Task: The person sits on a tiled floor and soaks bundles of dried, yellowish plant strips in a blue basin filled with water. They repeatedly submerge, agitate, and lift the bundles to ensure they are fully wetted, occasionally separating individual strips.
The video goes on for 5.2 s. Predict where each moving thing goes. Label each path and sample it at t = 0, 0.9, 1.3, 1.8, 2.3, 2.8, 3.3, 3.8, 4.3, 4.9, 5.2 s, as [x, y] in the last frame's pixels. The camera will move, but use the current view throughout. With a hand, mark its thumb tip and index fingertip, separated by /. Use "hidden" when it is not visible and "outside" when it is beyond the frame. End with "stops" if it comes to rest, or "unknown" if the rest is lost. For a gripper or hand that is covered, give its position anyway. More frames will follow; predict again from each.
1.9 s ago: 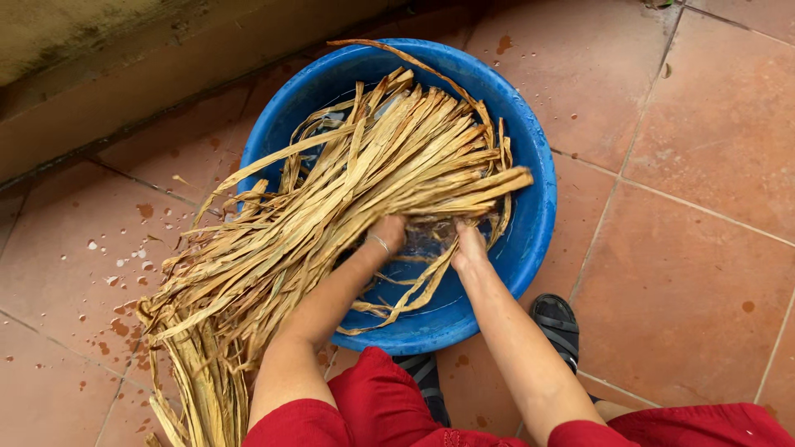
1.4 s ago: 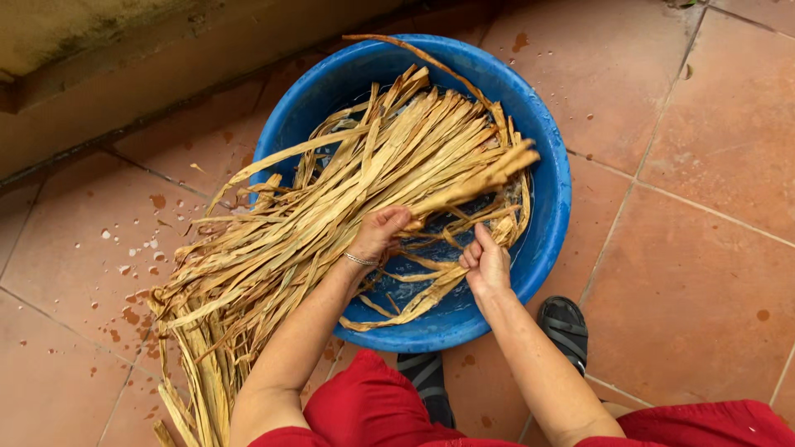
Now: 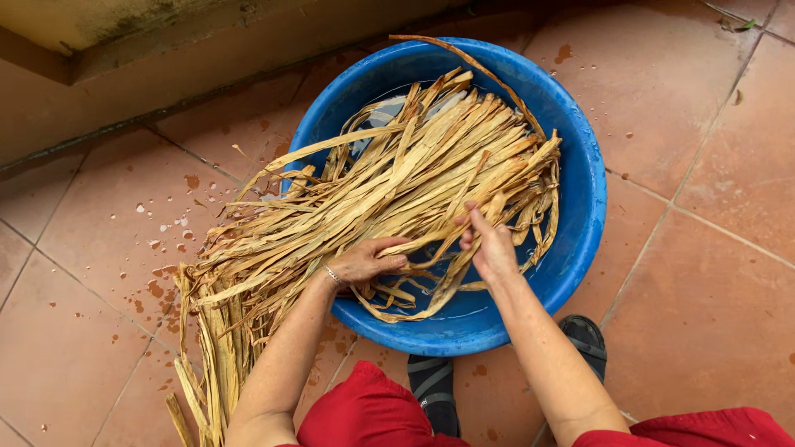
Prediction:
small bunch of dried yellow strips: [441, 248] [461, 257] [476, 261] [450, 278] [491, 260] [466, 272] [467, 267] [462, 267] [486, 234] [459, 230] [445, 225]
left hand: [404, 261]/[411, 244] [437, 273]/[424, 274] [417, 229]/[416, 226] [426, 210]/[423, 182] [457, 282]/[448, 277] [454, 267]/[442, 258] [461, 234]/[465, 239] [483, 245]/[468, 213] [477, 258]/[470, 247] [427, 270]/[429, 250] [411, 269]/[428, 234]
right hand: [475, 209]/[466, 204] [498, 209]/[486, 204] [532, 200]/[526, 197] [460, 226]/[451, 226] [551, 202]/[541, 206] [496, 220]/[493, 220] [489, 213]/[481, 223] [492, 204]/[479, 202] [526, 165]/[510, 172] [501, 150]/[491, 166] [468, 166]/[480, 174]

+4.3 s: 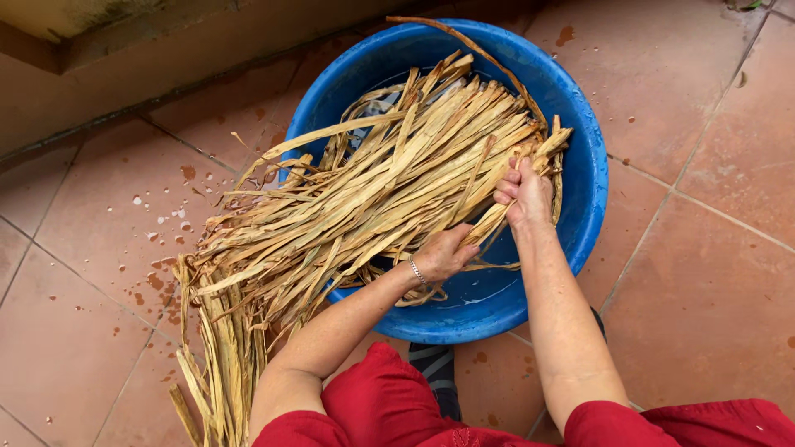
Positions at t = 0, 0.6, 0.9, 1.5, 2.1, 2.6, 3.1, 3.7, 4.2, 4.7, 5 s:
small bunch of dried yellow strips: [484, 226] [458, 222] [443, 217] [460, 242] [461, 217] [482, 206] [543, 162] [499, 183] [495, 118] [436, 272] [451, 230]
left hand: [475, 250]/[469, 238] [425, 262]/[427, 241] [409, 261]/[426, 226] [454, 250]/[454, 217] [446, 249]/[431, 217] [470, 227]/[465, 229] [412, 262]/[407, 254] [452, 270]/[404, 164] [441, 195]/[430, 176] [407, 273]/[402, 274] [426, 249]/[423, 248]
right hand: [527, 155]/[510, 163] [500, 139]/[491, 156] [467, 156]/[479, 165] [483, 205]/[477, 216] [511, 173]/[497, 171] [572, 113]/[549, 125] [784, 4]/[739, 8] [569, 22]/[553, 61] outside/[663, 21] [474, 247]/[470, 233] [477, 188]/[459, 181]

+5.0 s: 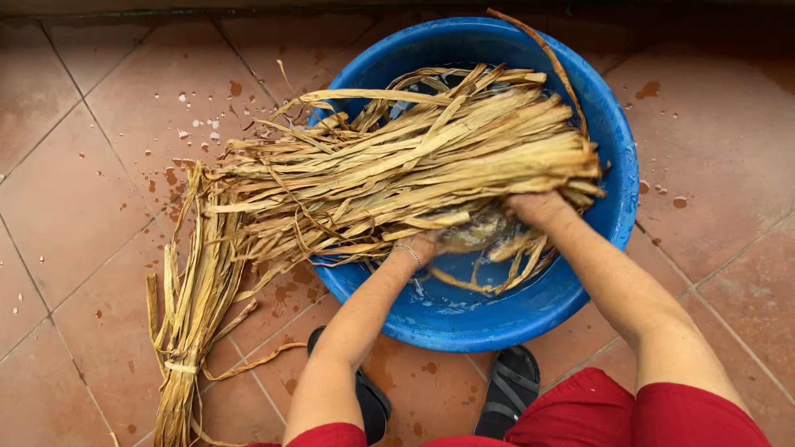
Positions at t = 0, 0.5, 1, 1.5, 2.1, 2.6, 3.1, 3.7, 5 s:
small bunch of dried yellow strips: [466, 233] [455, 257] [469, 221] [447, 251] [435, 243] [471, 199] [458, 228] [489, 156] [653, 164]
left hand: [434, 242]/[431, 240] [429, 271]/[417, 264] [437, 244]/[428, 233] [530, 219]/[525, 212] [502, 231]/[504, 224] [440, 238]/[425, 219] [426, 256]/[429, 248] [439, 184]/[425, 173] [472, 175]/[460, 176]
right hand: [508, 204]/[493, 190] [514, 219]/[514, 214] [564, 193]/[562, 179] [533, 177]/[535, 171] [507, 225]/[476, 199] [604, 152]/[600, 128] [512, 229]/[513, 227] [609, 165]/[609, 164] outside

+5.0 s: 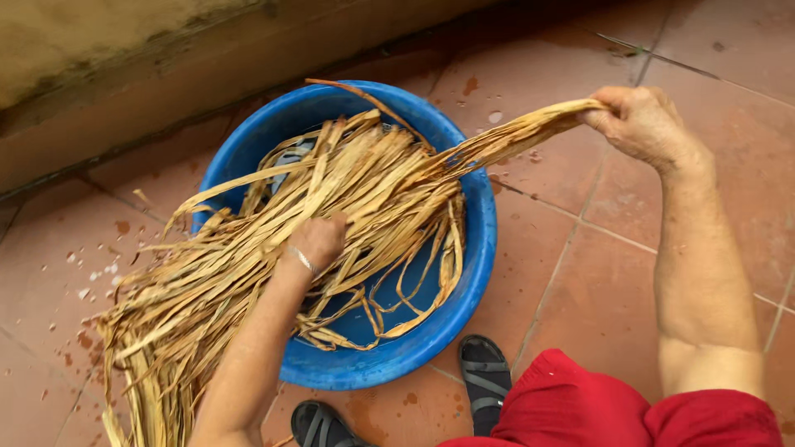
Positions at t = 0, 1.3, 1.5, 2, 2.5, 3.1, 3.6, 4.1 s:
small bunch of dried yellow strips: [466, 155] [550, 177] stops
small bunch of dried yellow strips: hidden hidden [391, 232] [392, 234] [394, 243] [398, 250] [402, 249] [389, 262]
left hand: [343, 222]/[335, 226] [412, 238]/[403, 224] [398, 229]/[393, 226] [398, 237]/[400, 231] [392, 251]/[397, 249] [419, 244]/[408, 224] [422, 244]/[412, 240] [391, 297]/[388, 282]
right hand: [585, 120]/[586, 118] [483, 202]/[477, 187] [433, 239]/[432, 233] [419, 201]/[409, 193] [428, 193]/[413, 187] [424, 199]/[409, 194] [419, 193]/[409, 193] [427, 178]/[421, 197]

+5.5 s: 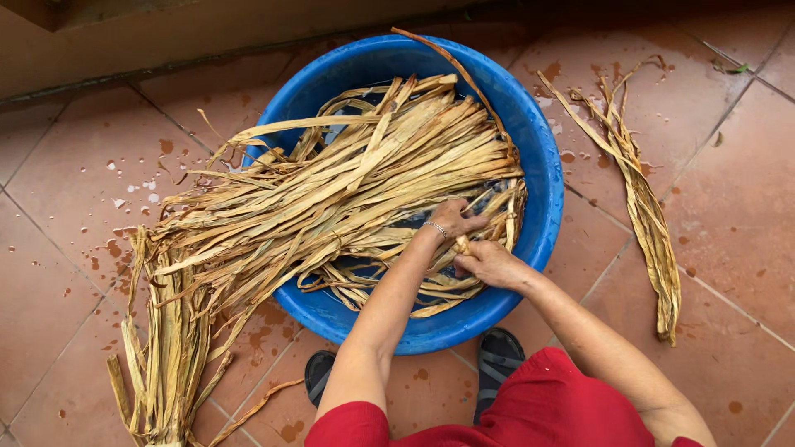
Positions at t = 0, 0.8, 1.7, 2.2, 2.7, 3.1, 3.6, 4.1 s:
small bunch of dried yellow strips: [435, 261] [428, 264] [433, 244] [453, 236] [442, 217] [439, 241] [440, 261] [460, 207]
left hand: [483, 223]/[465, 215] [437, 215]/[433, 217] [474, 231]/[473, 207] [399, 258]/[396, 253] [406, 236]/[411, 225] [425, 205]/[420, 209] [462, 237]/[454, 235] [473, 219]/[475, 193]
right hand: [458, 259]/[461, 269] [458, 207]/[457, 208] [477, 202]/[472, 199] [585, 159]/[564, 167] [483, 213]/[478, 209] [509, 204]/[506, 201] [468, 200]/[460, 201] [540, 119]/[516, 127]

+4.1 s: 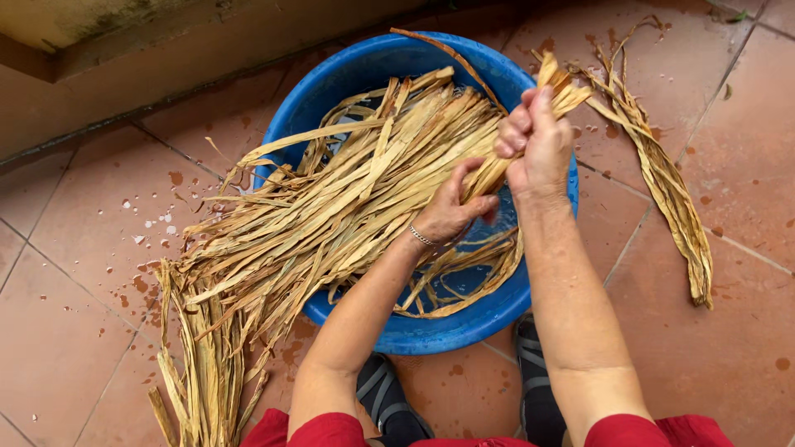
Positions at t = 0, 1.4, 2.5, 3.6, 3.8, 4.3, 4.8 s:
small bunch of dried yellow strips: [478, 192] [487, 275] [467, 266] [508, 280] [516, 286] [470, 277] [466, 273]
long brown dried stalk: [475, 75] [475, 75] [475, 75] [475, 75] [475, 75] [486, 85] [409, 90]
left hand: [493, 203]/[491, 176] [482, 203]/[487, 197] [467, 219]/[464, 203] [449, 260]/[472, 236] [524, 236]/[502, 219] [436, 217]/[427, 219] [358, 107]/[352, 95]
right hand: [548, 89]/[524, 102] [574, 181]/[561, 182] [480, 186]/[475, 186] [628, 164]/[607, 172] [641, 176]/[619, 177] [514, 181]/[513, 183] [512, 184]/[514, 187]

